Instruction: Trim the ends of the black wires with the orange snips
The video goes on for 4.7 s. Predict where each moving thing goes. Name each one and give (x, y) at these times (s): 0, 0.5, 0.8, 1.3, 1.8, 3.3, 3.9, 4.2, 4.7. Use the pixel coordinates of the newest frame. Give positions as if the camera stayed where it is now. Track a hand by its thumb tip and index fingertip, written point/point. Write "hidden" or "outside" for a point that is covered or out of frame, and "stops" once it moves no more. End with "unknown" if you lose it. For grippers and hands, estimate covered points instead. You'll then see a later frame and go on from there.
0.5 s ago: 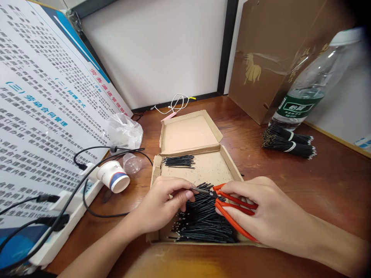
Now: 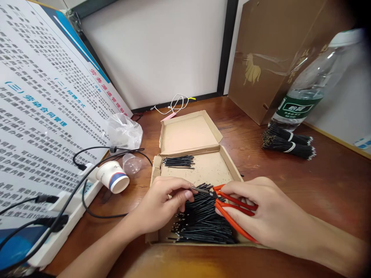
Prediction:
short black wire: (188, 191) (188, 191) (188, 191) (188, 192) (189, 192) (189, 191) (184, 182) (180, 174) (183, 171)
left hand: (191, 193)/(196, 200) (192, 194)/(195, 201) (193, 194)/(194, 201) (193, 195)/(193, 200) (194, 196)/(193, 201) (194, 196)/(194, 201) (187, 184)/(189, 182) (180, 178)/(186, 181) (177, 171)/(181, 174)
right hand: (222, 202)/(217, 201) (221, 203)/(217, 202) (221, 201)/(217, 202) (222, 202)/(217, 201) (221, 202)/(216, 202) (221, 199)/(217, 200) (222, 196)/(218, 195) (225, 198)/(225, 204) (225, 196)/(222, 197)

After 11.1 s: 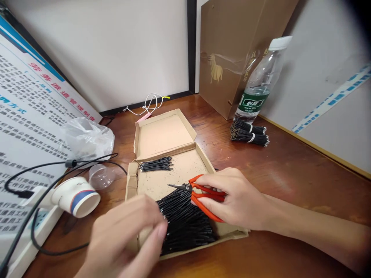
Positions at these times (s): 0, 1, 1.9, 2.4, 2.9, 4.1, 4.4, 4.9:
orange-handled snips: (198, 192) (201, 192) (202, 173) (199, 186) (197, 202) (201, 202) stops
short black wire: hidden (171, 194) (186, 193) (188, 202) (170, 196) (164, 194) stops
left hand: (157, 224)/(159, 229) (158, 197)/(162, 204) (166, 205)/(178, 203) (185, 210)/(188, 211) (171, 198)/(174, 197) (168, 197)/(176, 203) (168, 198)/(176, 208) (170, 199)/(178, 208)
right hand: (199, 196)/(198, 196) (199, 193)/(197, 195) (193, 188)/(196, 180) (186, 203)/(192, 189) (180, 213)/(188, 203) (201, 204)/(199, 207) (199, 207)/(197, 207) (199, 204)/(198, 210)

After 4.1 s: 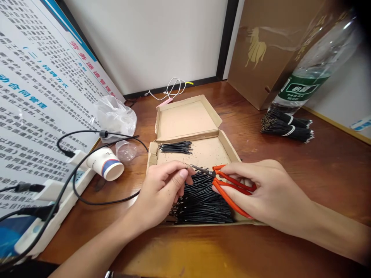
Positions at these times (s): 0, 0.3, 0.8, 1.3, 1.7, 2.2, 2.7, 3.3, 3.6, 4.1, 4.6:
orange-handled snips: (222, 181) (221, 183) (221, 181) (224, 168) (225, 165) (225, 166) (223, 168) (222, 175) (224, 180) stops
short black wire: (185, 168) (185, 169) (187, 170) (184, 149) (183, 154) hidden hidden hidden hidden hidden hidden
short black wire: hidden hidden hidden (188, 173) (188, 173) (186, 167) (177, 155) (184, 160) (186, 165) (188, 167) (188, 169)
left hand: (189, 170)/(196, 178) (190, 171)/(195, 182) (190, 172)/(197, 182) (181, 148)/(183, 150) (183, 156)/(184, 157) (179, 165)/(182, 171) (173, 151)/(178, 149) (185, 163)/(189, 163) (188, 165)/(189, 169) (191, 169)/(190, 172) (191, 171)/(191, 174)
right hand: (221, 183)/(219, 185) (220, 185)/(216, 185) (220, 182)/(218, 188) (219, 169)/(217, 173) (219, 166)/(218, 167) (219, 166)/(217, 167) (221, 169)/(218, 169) (223, 176)/(215, 173) (224, 182)/(221, 182) (225, 182)/(222, 184) (223, 181)/(222, 187)

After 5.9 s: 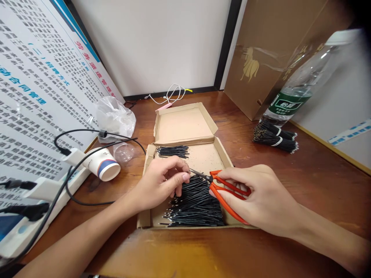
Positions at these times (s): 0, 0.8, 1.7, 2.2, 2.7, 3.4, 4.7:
orange-handled snips: (219, 186) (218, 186) (218, 187) (218, 186) (217, 186) (222, 174) (221, 173)
short black wire: (186, 172) (186, 173) (186, 173) (187, 174) (187, 174) (178, 160) hidden
left hand: (189, 175)/(187, 177) (189, 175)/(186, 177) (190, 175)/(186, 178) (192, 176)/(186, 178) (192, 177)/(186, 178) (178, 160)/(177, 162) (183, 182)/(183, 185)
right hand: (216, 187)/(214, 188) (216, 186)/(215, 192) (214, 188)/(214, 190) (216, 186)/(217, 193) (216, 187)/(215, 194) (219, 174)/(219, 179) (218, 174)/(217, 176)

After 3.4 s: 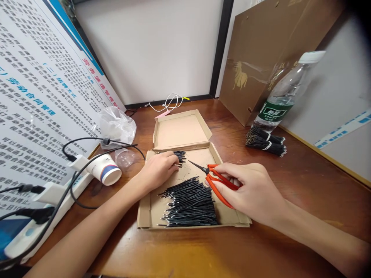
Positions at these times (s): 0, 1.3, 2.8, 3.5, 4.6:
orange-handled snips: (214, 177) (214, 176) (214, 177) (214, 179) (212, 186)
left hand: (176, 165)/(176, 167) (181, 185)/(181, 189) (177, 168)/(177, 169) (184, 173)/(180, 173) (186, 177)/(186, 183)
right hand: (212, 177)/(213, 182) (212, 177)/(211, 179) (211, 177)/(210, 179) (213, 180)/(208, 179) (211, 187)/(207, 188)

